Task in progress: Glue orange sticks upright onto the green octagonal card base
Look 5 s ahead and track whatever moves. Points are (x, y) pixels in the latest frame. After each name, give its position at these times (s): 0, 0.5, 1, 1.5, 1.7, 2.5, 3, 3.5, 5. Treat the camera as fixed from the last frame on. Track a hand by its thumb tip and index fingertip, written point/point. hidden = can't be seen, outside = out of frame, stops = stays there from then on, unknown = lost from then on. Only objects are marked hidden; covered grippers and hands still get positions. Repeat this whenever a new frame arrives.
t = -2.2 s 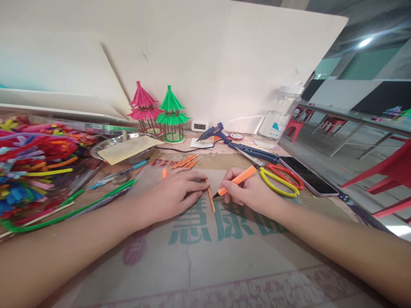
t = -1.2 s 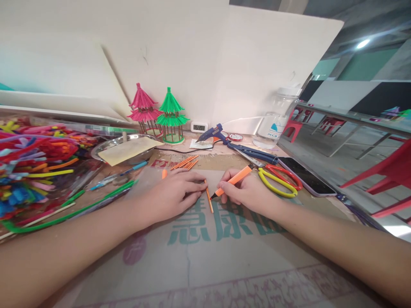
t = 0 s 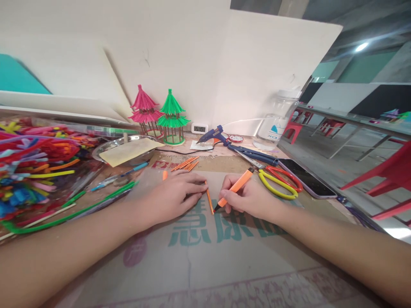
orange marker pen: (235, 188) (235, 189) (236, 185) (235, 187) (235, 190) (239, 176) (237, 180) (236, 180) (248, 196)
orange marker cap: (165, 175) (165, 175) (165, 175) (165, 175) (165, 175) (165, 175) (165, 175) (165, 175) (200, 195)
short orange stick: (210, 200) (210, 201) (210, 201) (209, 200) (208, 199) (206, 195) (199, 184) (170, 165) hidden
left hand: (200, 194)/(210, 190) (201, 194)/(211, 191) (201, 194)/(210, 192) (200, 193)/(210, 191) (200, 193)/(209, 192) (209, 212)/(209, 178) (199, 197)/(202, 168) (163, 160)/(172, 160) (196, 197)/(208, 196)
right hand: (217, 196)/(226, 198) (217, 198)/(225, 200) (217, 190)/(226, 194) (218, 193)/(226, 196) (218, 197)/(226, 200) (225, 173)/(219, 180) (220, 175)/(224, 180) (220, 176)/(222, 182) (227, 197)/(227, 199)

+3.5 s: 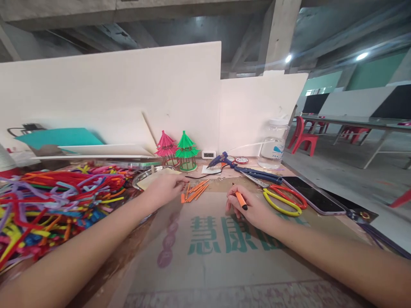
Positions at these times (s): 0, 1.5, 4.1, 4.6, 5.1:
orange marker pen: (240, 198) (248, 211) (166, 149) (319, 210) (328, 236)
orange marker cap: (183, 198) (212, 211) hidden hidden hidden
clear plastic marker case: hidden hidden (111, 146) (244, 208) (254, 213)
left hand: (183, 185)/(190, 183) (209, 213)/(218, 212) (226, 251)/(224, 246) (199, 195)/(201, 173) (201, 204)/(200, 192)
right hand: (227, 196)/(230, 201) (231, 212)/(232, 214) (159, 154)/(170, 150) (301, 210)/(289, 198) (327, 228)/(316, 211)

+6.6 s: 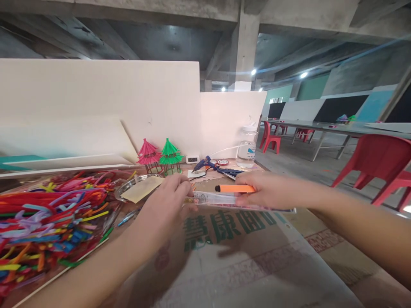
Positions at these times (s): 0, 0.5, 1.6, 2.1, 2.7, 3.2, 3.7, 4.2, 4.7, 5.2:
orange marker pen: (235, 188) (254, 143) (206, 196) (209, 209) (210, 208) (210, 208) (209, 208) (209, 207) (209, 207) (227, 212)
clear plastic marker case: (238, 200) (240, 209) (247, 227) stops
left hand: (192, 201)/(189, 198) (188, 204)/(185, 204) (204, 211)/(206, 205) (203, 221)/(207, 217) (203, 232)/(208, 227) (203, 232)/(207, 222) (205, 232)/(209, 215) (201, 234)/(207, 221) (195, 231)/(206, 223) (202, 223)/(205, 221)
right hand: (237, 199)/(242, 199) (247, 156)/(256, 161) (203, 196)/(205, 194) (217, 202)/(216, 203) (215, 206)/(211, 209) (217, 203)/(213, 204) (220, 203)/(214, 203) (222, 199)/(216, 202) (223, 198)/(213, 200) (221, 217)/(221, 211)

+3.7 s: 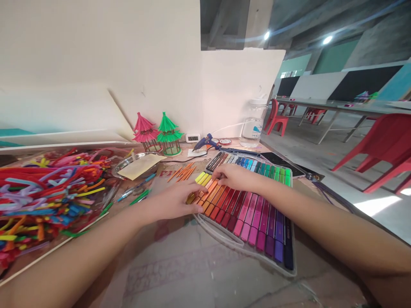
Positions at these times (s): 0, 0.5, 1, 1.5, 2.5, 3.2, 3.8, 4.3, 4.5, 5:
orange marker pen: (208, 187) (208, 185) (207, 185) (226, 190) (212, 181) (207, 184) stops
left hand: (203, 209)/(207, 193) (199, 210)/(206, 198) (193, 208)/(204, 200) (200, 201)/(204, 198) (203, 198)/(202, 198) (200, 196)/(198, 193) (200, 199)/(197, 203) (200, 200)/(201, 202) (200, 200)/(207, 195) (200, 203)/(207, 199)
right hand: (219, 182)/(213, 182) (221, 178)/(215, 180) (223, 176)/(212, 179) (220, 195)/(221, 190) (219, 179)/(214, 178) (215, 174)/(211, 177) (218, 180)/(215, 182) (215, 179)/(214, 178) (217, 176)/(217, 176) (219, 177)/(218, 179)

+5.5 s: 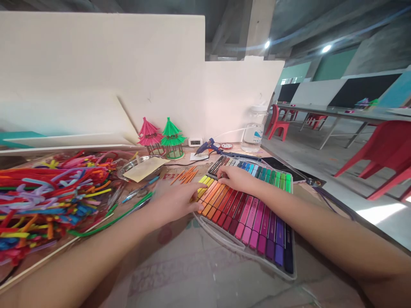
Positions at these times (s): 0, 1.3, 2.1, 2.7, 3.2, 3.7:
clear plastic marker case: (249, 208) (242, 184) (236, 194) (238, 192) (228, 195) (228, 197)
left hand: (202, 206)/(207, 191) (209, 200)/(206, 163) (191, 174)/(192, 178) (192, 203)/(201, 181) (192, 177)/(192, 160) (198, 184)/(190, 171)
right hand: (219, 181)/(218, 180) (244, 150)/(238, 154) (217, 216)/(212, 213) (223, 206)/(220, 205) (224, 163)/(230, 164) (234, 164)/(239, 168)

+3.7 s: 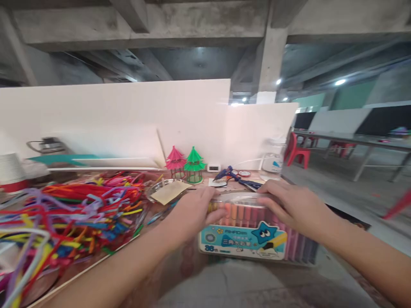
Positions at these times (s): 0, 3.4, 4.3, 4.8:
clear plastic marker case: (257, 229) (142, 171) stops
right hand: (262, 195)/(266, 199) (161, 170)/(162, 169) (244, 225)/(239, 222) (193, 226)/(190, 230)

